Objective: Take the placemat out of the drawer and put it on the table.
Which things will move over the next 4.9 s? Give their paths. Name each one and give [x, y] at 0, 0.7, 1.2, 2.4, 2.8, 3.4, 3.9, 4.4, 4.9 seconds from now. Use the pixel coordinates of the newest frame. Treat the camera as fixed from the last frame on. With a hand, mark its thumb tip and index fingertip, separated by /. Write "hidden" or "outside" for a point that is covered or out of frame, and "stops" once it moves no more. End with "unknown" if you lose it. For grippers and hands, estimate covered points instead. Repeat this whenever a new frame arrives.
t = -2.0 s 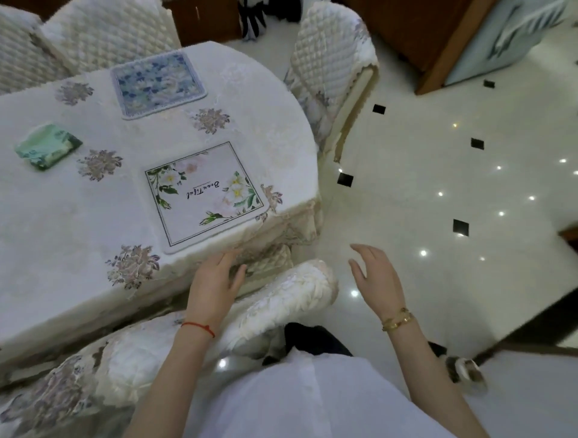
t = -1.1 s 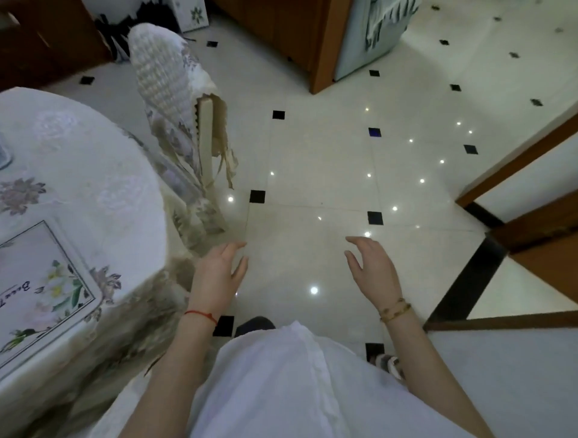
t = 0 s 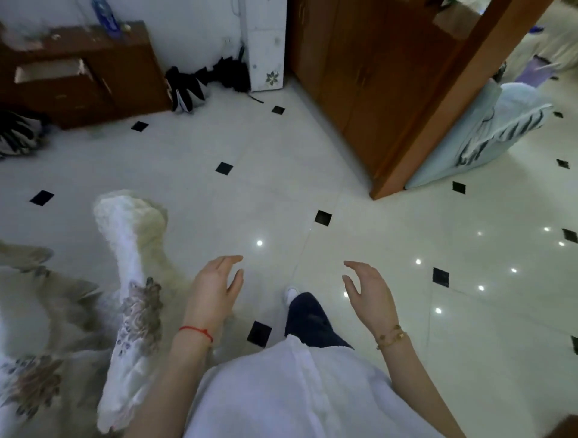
pink rose floral placemat: hidden [61, 73] [61, 73] [61, 73] [61, 73] [61, 73] [59, 74] [56, 73] [31, 47]
left hand: [239, 273]/[238, 260] [172, 121]/[169, 119] [97, 45]/[94, 42] outside outside [2, 38]/[4, 38] [39, 80]/[38, 85] [35, 76]/[36, 81] [2, 46]/[4, 49]
right hand: [348, 277]/[347, 264] [247, 101]/[244, 98] [172, 36]/[170, 34] outside outside [50, 33]/[55, 34] [68, 58]/[72, 58] [69, 59]/[71, 60] [51, 38]/[53, 39]

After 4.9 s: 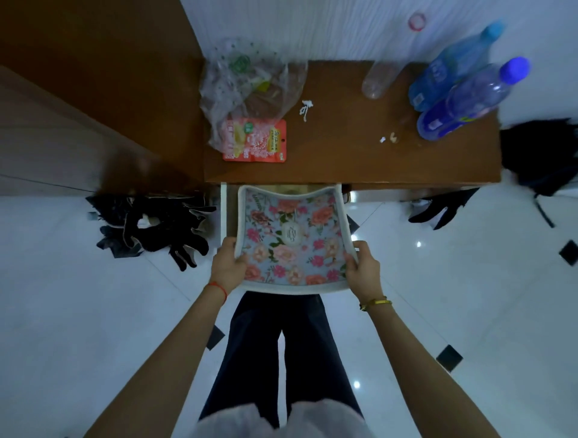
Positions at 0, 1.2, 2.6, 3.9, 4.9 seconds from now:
pink rose floral placemat: [292, 238] outside outside outside outside
left hand: [245, 253]/[241, 244] outside/[528, 408] outside outside outside
right hand: [351, 255]/[350, 249] outside outside outside outside

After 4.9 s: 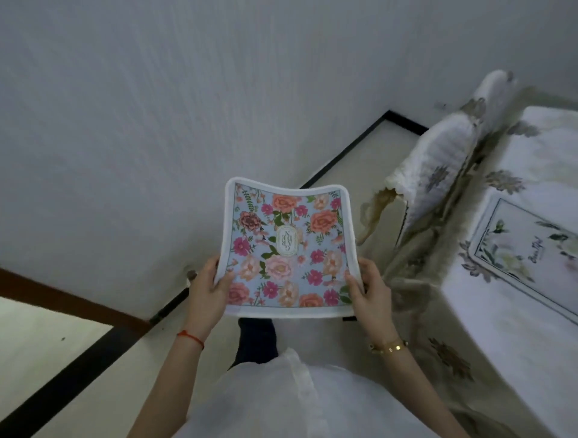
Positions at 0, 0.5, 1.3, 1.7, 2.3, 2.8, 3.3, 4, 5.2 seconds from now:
pink rose floral placemat: [288, 247] [309, 113] [415, 56] [474, 61] [548, 98] [566, 148] [559, 165] [555, 171] [548, 179]
left hand: [235, 269]/[235, 258] [269, 112]/[272, 103] [383, 45]/[389, 41] [448, 41]/[456, 36] [535, 71]/[544, 71] [564, 118]/[571, 122] [555, 136]/[562, 140] [548, 140]/[559, 141] outside
right hand: [347, 275]/[351, 263] [345, 140]/[351, 134] [432, 78]/[439, 76] [474, 81]/[484, 81] [528, 107]/[539, 112] [543, 152]/[554, 160] [535, 167]/[543, 174] [531, 175]/[537, 182] outside

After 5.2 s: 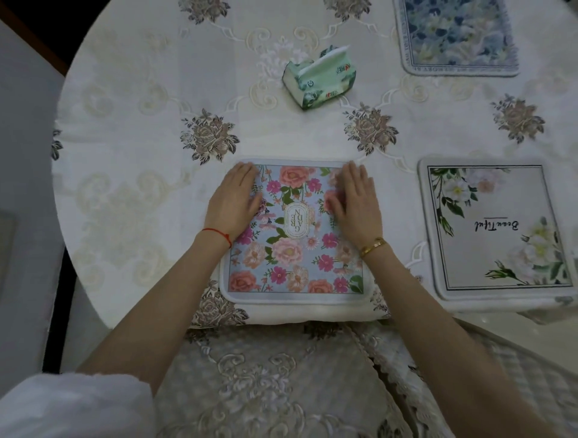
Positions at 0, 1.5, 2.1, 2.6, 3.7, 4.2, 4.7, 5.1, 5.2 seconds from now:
left hand: [260, 191]/[253, 164] [267, 294]/[256, 260] [262, 265]/[257, 233] [250, 252]/[242, 222] [269, 242]/[264, 210] [250, 272]/[238, 240] [258, 291]/[245, 258] [245, 314]/[242, 286] [249, 321]/[250, 296]
right hand: [331, 194]/[348, 166] [311, 293]/[323, 258] [317, 263]/[323, 230] [342, 246]/[352, 217] [307, 238]/[315, 209] [334, 268]/[347, 235] [338, 298]/[349, 262] [364, 303]/[373, 277] [365, 307]/[372, 283]

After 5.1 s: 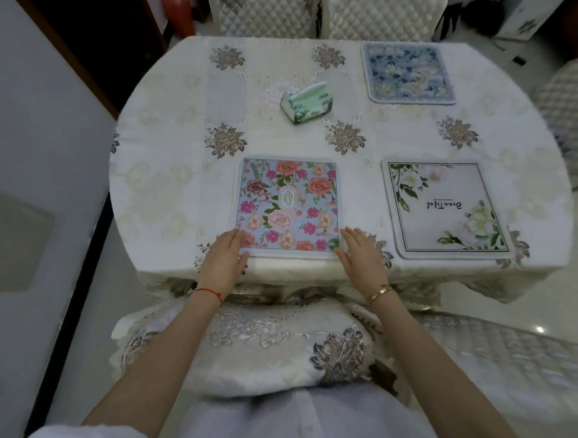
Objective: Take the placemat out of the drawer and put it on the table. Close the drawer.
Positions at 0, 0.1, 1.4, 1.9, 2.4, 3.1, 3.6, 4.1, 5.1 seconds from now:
left hand: [244, 254]/[243, 234] [248, 253]/[249, 235] [281, 325]/[292, 304] outside outside outside outside outside outside
right hand: [336, 248]/[343, 231] [335, 247]/[342, 232] [412, 406]/[425, 386] outside outside outside outside outside outside

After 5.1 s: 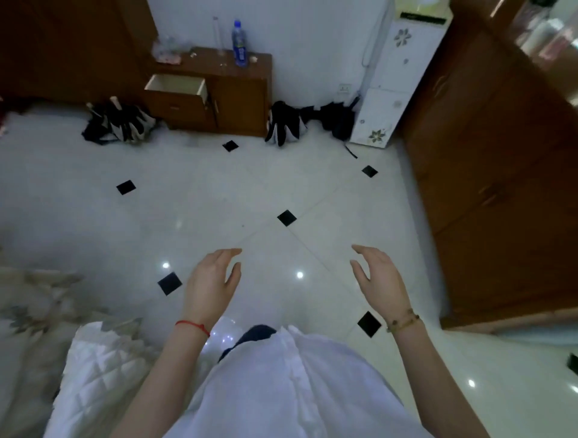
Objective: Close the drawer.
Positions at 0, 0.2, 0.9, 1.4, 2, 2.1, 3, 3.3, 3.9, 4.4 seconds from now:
left hand: [236, 265]/[236, 255] [227, 219]/[227, 210] [165, 74]/[165, 70] [139, 23]/[138, 20] [103, 0]/outside outside [136, 58]/[138, 61] [151, 87]/[151, 86] [156, 88]/[154, 84] [160, 80]/[158, 75]
right hand: [356, 264]/[356, 251] [332, 206]/[332, 196] [239, 76]/[239, 72] [201, 24]/[201, 22] [162, 9]/[163, 8] [157, 8]/[158, 7] [173, 69]/[176, 69] [176, 89]/[182, 89] [180, 89]/[183, 87] [185, 82]/[187, 76]

